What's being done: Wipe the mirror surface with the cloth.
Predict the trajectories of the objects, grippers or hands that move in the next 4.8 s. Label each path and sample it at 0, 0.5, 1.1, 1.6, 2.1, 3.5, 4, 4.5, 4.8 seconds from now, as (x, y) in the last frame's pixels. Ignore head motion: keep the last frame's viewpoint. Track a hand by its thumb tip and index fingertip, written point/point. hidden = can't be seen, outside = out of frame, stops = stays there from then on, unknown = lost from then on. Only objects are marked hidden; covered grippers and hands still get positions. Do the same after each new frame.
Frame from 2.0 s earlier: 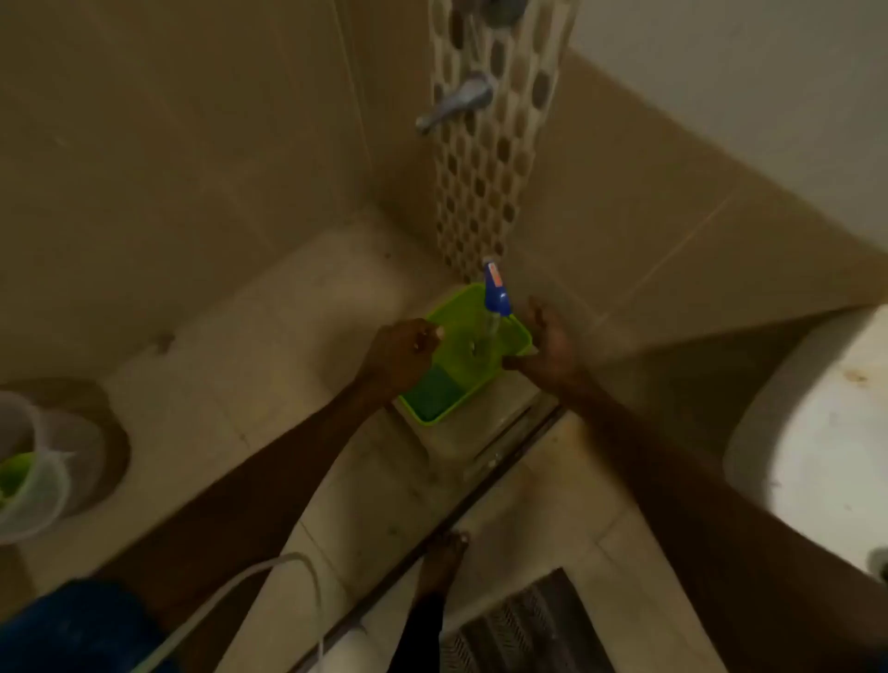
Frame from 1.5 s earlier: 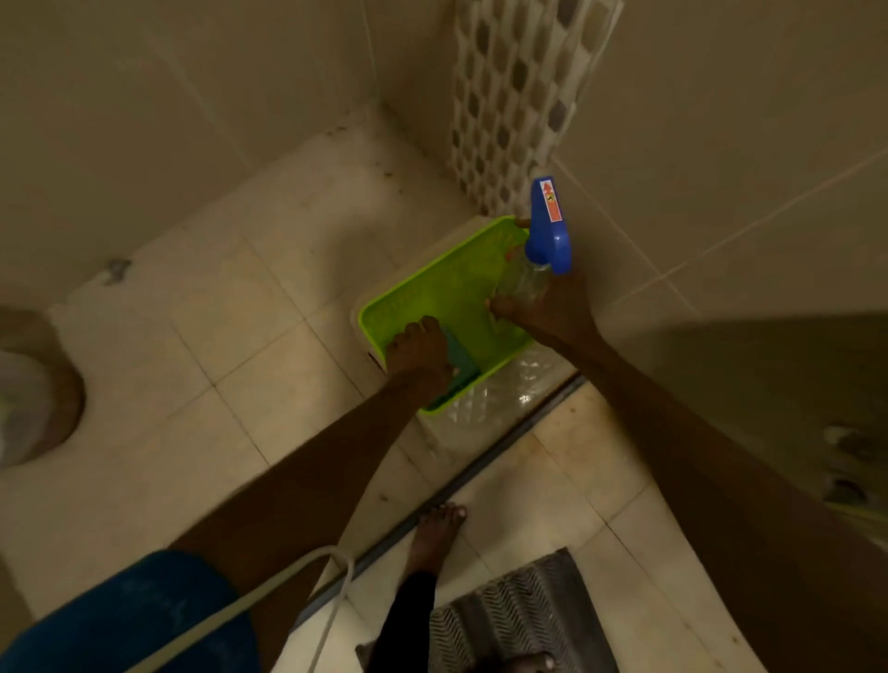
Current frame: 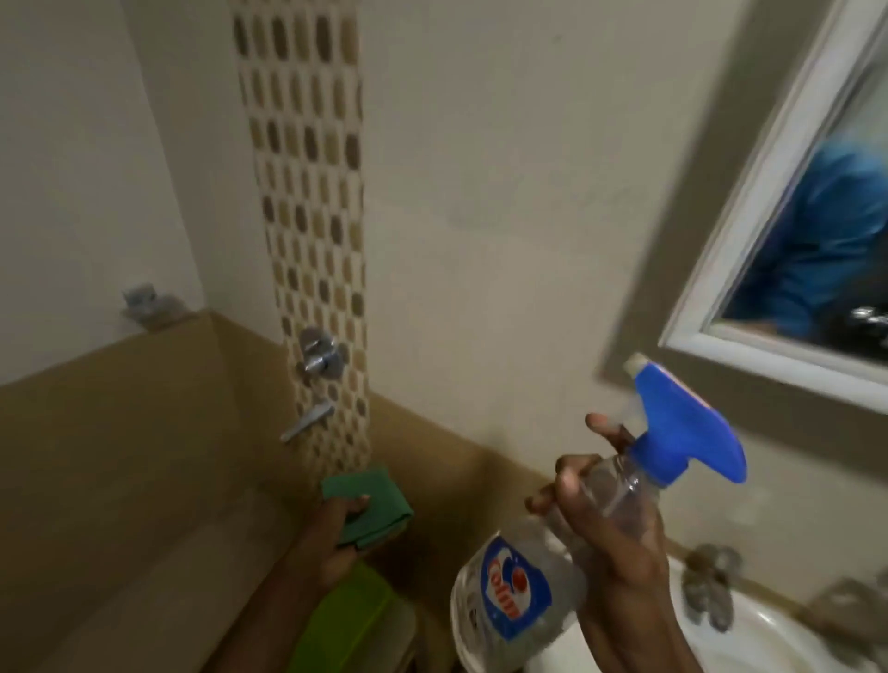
clear spray bottle with blue trigger head: (580, 534) hidden outside outside outside (844, 393) (784, 476) (767, 531) (828, 556)
green cloth: (372, 505) (683, 98) outside outside outside outside (800, 214) (729, 317) (745, 326)
left hand: (369, 507)/(373, 495) (627, 129)/(618, 109) outside outside outside (799, 157)/(859, 62) (726, 279)/(777, 208) (694, 370)/(719, 307) (730, 377)/(728, 310)
right hand: (554, 495)/(583, 425) outside outside outside outside (754, 280)/(799, 271) (710, 383)/(736, 366) (695, 451)/(713, 426) (754, 457)/(765, 430)

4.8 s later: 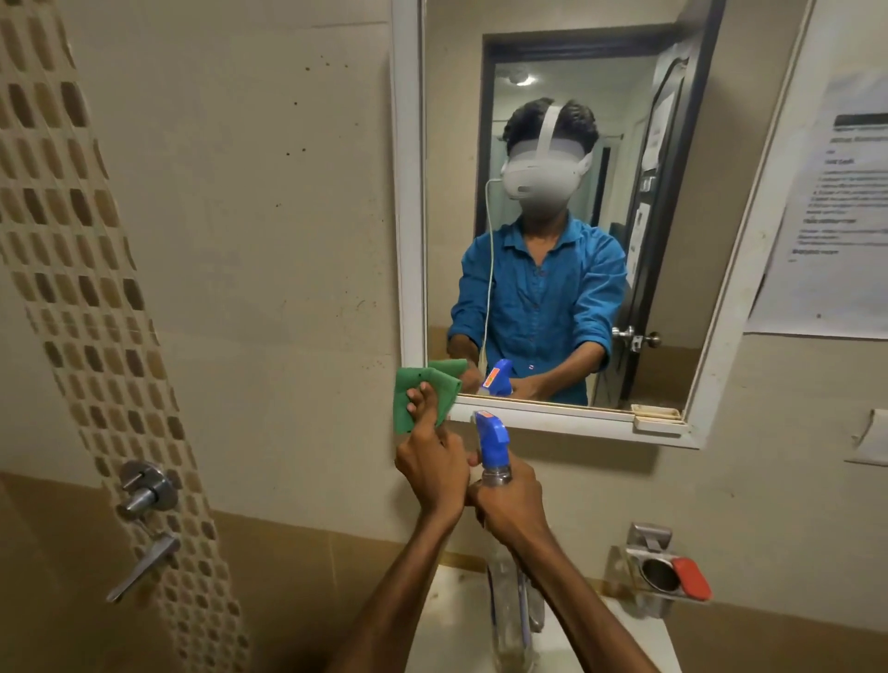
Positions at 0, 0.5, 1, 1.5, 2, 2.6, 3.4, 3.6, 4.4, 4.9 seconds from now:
clear spray bottle with blue trigger head: (505, 552) (594, 566) (677, 586) (725, 544) (633, 195) (599, 133) (807, 133) (865, 137) (881, 210) (873, 298)
green cloth: (426, 398) (506, 407) (593, 416) (603, 406) outside outside outside outside outside (854, 34)
left hand: (440, 433)/(428, 385) (532, 432)/(516, 398) (618, 450)/(602, 406) (590, 397)/(598, 409) outside outside outside outside outside (855, 59)/outside
right hand: (463, 490)/(469, 466) (556, 495)/(564, 478) (627, 500)/(640, 504) (656, 503)/(676, 463) (563, 67)/(563, 56) (539, 55)/(542, 51) (753, 52)/(743, 45) (812, 38)/(807, 38) (833, 113)/(840, 96) (806, 223)/(826, 198)

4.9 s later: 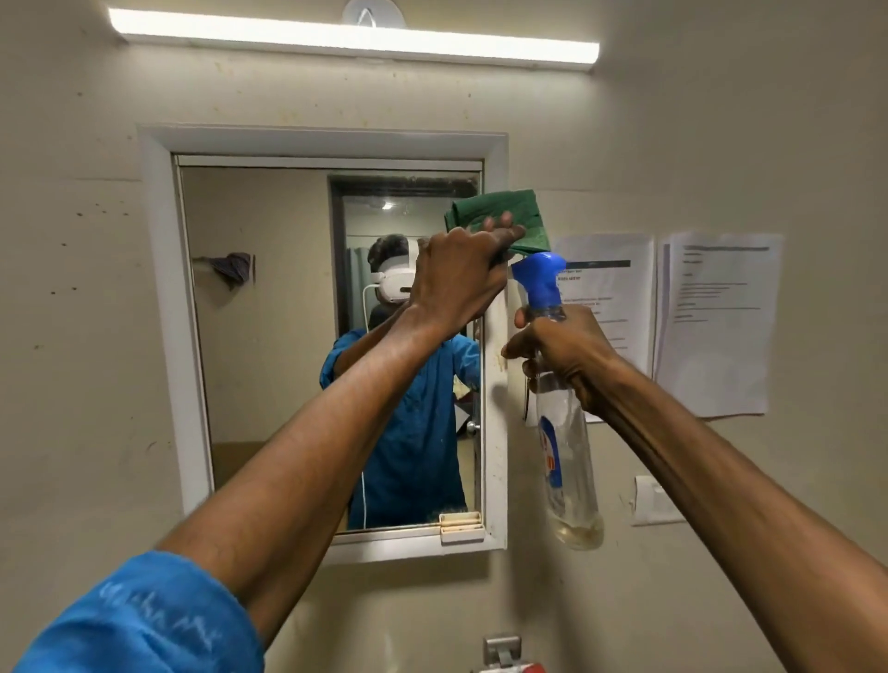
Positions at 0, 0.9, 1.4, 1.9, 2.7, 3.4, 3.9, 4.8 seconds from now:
clear spray bottle with blue trigger head: (559, 402) (552, 513) (551, 596) outside (522, 516) (327, 315) (388, 315) (532, 322)
green cloth: (501, 222) (495, 328) (494, 402) (489, 474) (338, 315) (175, 160) (222, 158) (422, 165)
left hand: (504, 238)/(523, 216) (495, 348)/(510, 319) (498, 432)/(509, 400) (489, 506)/(508, 470) (323, 303)/(338, 309) (207, 179)/(187, 153) (259, 176)/(239, 156) (447, 195)/(443, 175)
right hand: (508, 347)/(515, 329) (499, 455)/(508, 434) (497, 530)/(506, 501) (500, 601)/(508, 577) (462, 501)/(476, 464) (254, 259)/(267, 247) (330, 257)/(330, 245) (480, 261)/(481, 250)

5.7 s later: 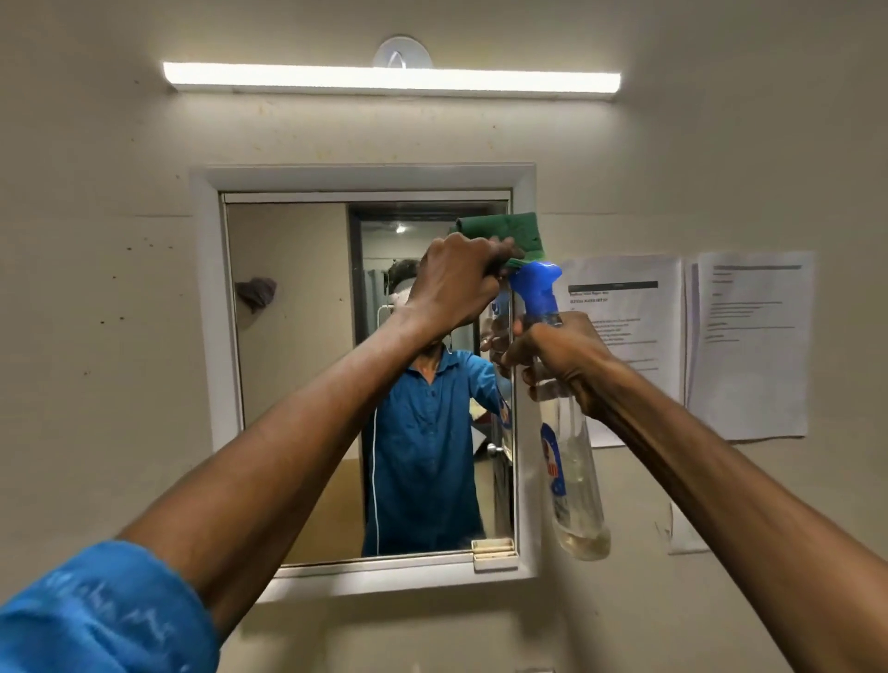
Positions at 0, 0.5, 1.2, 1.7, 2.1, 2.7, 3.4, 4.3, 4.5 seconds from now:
clear spray bottle with blue trigger head: (559, 413) (555, 468) (564, 583) outside outside (544, 559) (495, 456) (504, 595) (508, 620)
green cloth: (504, 237) (501, 292) (502, 390) (502, 468) (505, 536) (407, 276) (430, 254) (450, 379) (453, 398)
left hand: (496, 261)/(514, 247) (496, 318)/(519, 294) (509, 424)/(516, 391) (501, 501)/(518, 462) (500, 578)/(525, 529) (396, 286)/(401, 276) (418, 283)/(447, 250) (449, 410)/(466, 375) (456, 429)/(468, 394)
right hand: (512, 359)/(510, 342) (506, 409)/(509, 391) (510, 514)/(519, 496) (511, 605)/(515, 571) outside/(526, 636) (484, 500)/(494, 471) (451, 386)/(448, 371) (457, 516)/(463, 492) (462, 544)/(468, 527)

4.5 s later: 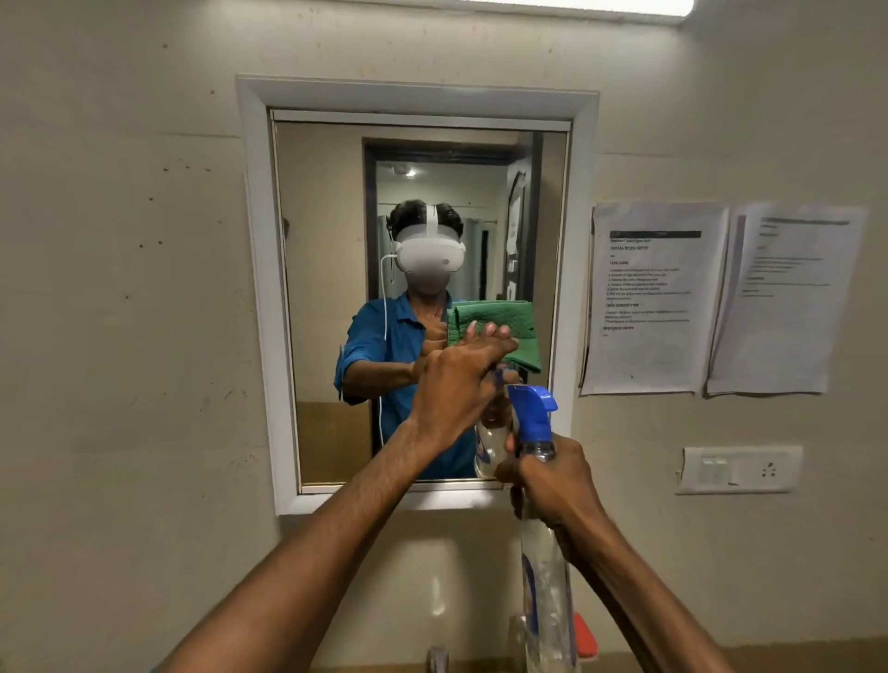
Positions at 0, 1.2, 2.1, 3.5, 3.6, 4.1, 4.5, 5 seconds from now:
clear spray bottle with blue trigger head: (544, 534) (540, 624) (501, 394) (476, 530) (476, 542) (480, 557) (482, 573) (493, 539)
green cloth: (498, 334) (493, 472) (452, 165) (442, 360) (442, 381) (443, 439) (444, 470) (438, 416)
left hand: (500, 364)/(513, 332) (487, 501)/(511, 471) (446, 199)/(469, 169) (433, 391)/(457, 358) (432, 411)/(456, 378) (424, 472)/(458, 438) (430, 504)/(458, 469) (418, 416)/(427, 410)
right hand: (501, 469)/(507, 454) (502, 602)/(509, 570) (458, 314)/(459, 305) (437, 513)/(447, 494) (440, 525)/(451, 508) (441, 560)/(455, 537) (438, 592)/(455, 559) (440, 545)/(454, 512)

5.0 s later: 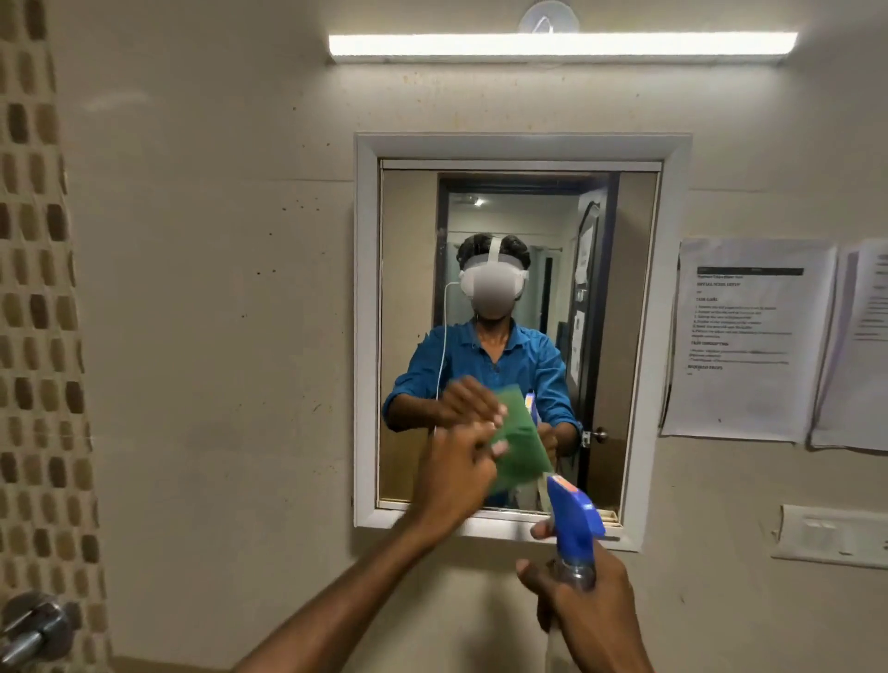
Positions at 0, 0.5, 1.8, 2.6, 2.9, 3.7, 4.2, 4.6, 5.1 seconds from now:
clear spray bottle with blue trigger head: (573, 576) (521, 437) (501, 504) (489, 596) (488, 623) (492, 568) (442, 433) (445, 468) (437, 527)
green cloth: (516, 444) (486, 211) (468, 321) (462, 419) (459, 460) (437, 461) (420, 220) (418, 279) (415, 350)
left hand: (497, 443)/(505, 437) (476, 234)/(492, 205) (448, 345)/(474, 320) (455, 442)/(467, 420) (435, 482)/(466, 462) (413, 445)/(422, 439) (395, 255)/(423, 224) (399, 309)/(422, 283) (390, 381)/(418, 353)
right hand: (518, 574)/(533, 542) (467, 356)/(482, 339) (460, 423)/(471, 412) (449, 541)/(462, 524) (452, 584)/(464, 573) (442, 575)/(457, 540) (398, 364)/(412, 353) (410, 398)/(419, 388) (401, 465)/(409, 446)

